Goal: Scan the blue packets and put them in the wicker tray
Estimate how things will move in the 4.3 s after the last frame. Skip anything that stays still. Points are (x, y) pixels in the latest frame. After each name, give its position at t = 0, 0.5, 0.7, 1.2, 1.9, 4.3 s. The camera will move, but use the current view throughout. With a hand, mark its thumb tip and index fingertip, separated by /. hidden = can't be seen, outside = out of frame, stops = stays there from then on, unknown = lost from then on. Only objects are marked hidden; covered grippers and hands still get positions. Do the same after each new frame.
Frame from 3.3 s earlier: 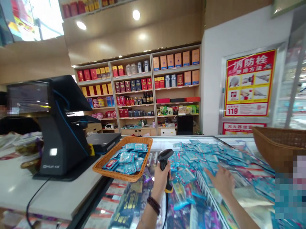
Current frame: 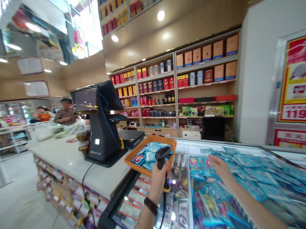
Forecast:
black handheld barcode scanner: (162, 157) (200, 170) (202, 173) (198, 173) (200, 172) (139, 160)
small blue packet: hidden (224, 184) (224, 184) (222, 185) (217, 162) (155, 149)
left hand: (170, 158)/(166, 167) (210, 173)/(205, 179) (212, 176)/(207, 183) (208, 175)/(202, 183) (210, 175)/(205, 183) (145, 159)/(143, 169)
right hand: (207, 158)/(208, 157) (219, 184)/(224, 184) (214, 181)/(223, 180) (219, 189)/(220, 176) (218, 166)/(218, 169) (159, 148)/(160, 147)

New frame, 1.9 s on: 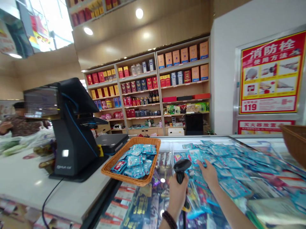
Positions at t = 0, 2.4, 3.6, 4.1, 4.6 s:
black handheld barcode scanner: (181, 170) (116, 170) (182, 170) stops
small blue packet: (197, 157) (137, 154) hidden hidden hidden
small blue packet: hidden hidden (195, 171) (195, 173) (201, 162)
left hand: (189, 173)/(186, 180) (123, 168)/(122, 179) (190, 171)/(186, 178) (189, 171)/(186, 178) (190, 173)/(187, 182)
right hand: (197, 161)/(198, 164) (141, 151)/(142, 150) (196, 174)/(191, 166) (197, 179)/(196, 173) (202, 166)/(205, 163)

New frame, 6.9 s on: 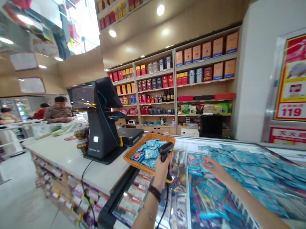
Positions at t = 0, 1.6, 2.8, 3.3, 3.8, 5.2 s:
black handheld barcode scanner: (165, 152) (202, 170) (191, 164) (145, 150) (135, 154) (199, 167)
left hand: (173, 153)/(169, 160) (212, 173)/(205, 179) (199, 165)/(195, 171) (152, 149)/(150, 156) (141, 153)/(140, 161) (209, 169)/(204, 175)

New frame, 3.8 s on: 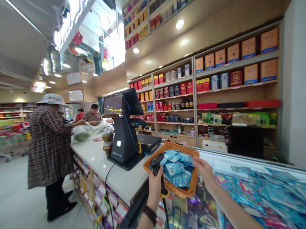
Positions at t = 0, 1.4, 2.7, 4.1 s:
black handheld barcode scanner: (156, 165) (239, 196) (240, 195) (167, 165)
small blue packet: hidden (269, 204) (263, 193) hidden
left hand: (164, 164)/(161, 173) (259, 203)/(248, 210) (256, 204)/(247, 210) (176, 166)/(172, 175)
right hand: (193, 161)/(193, 158) (270, 206)/(279, 209) (275, 201)/(275, 202) (220, 167)/(218, 165)

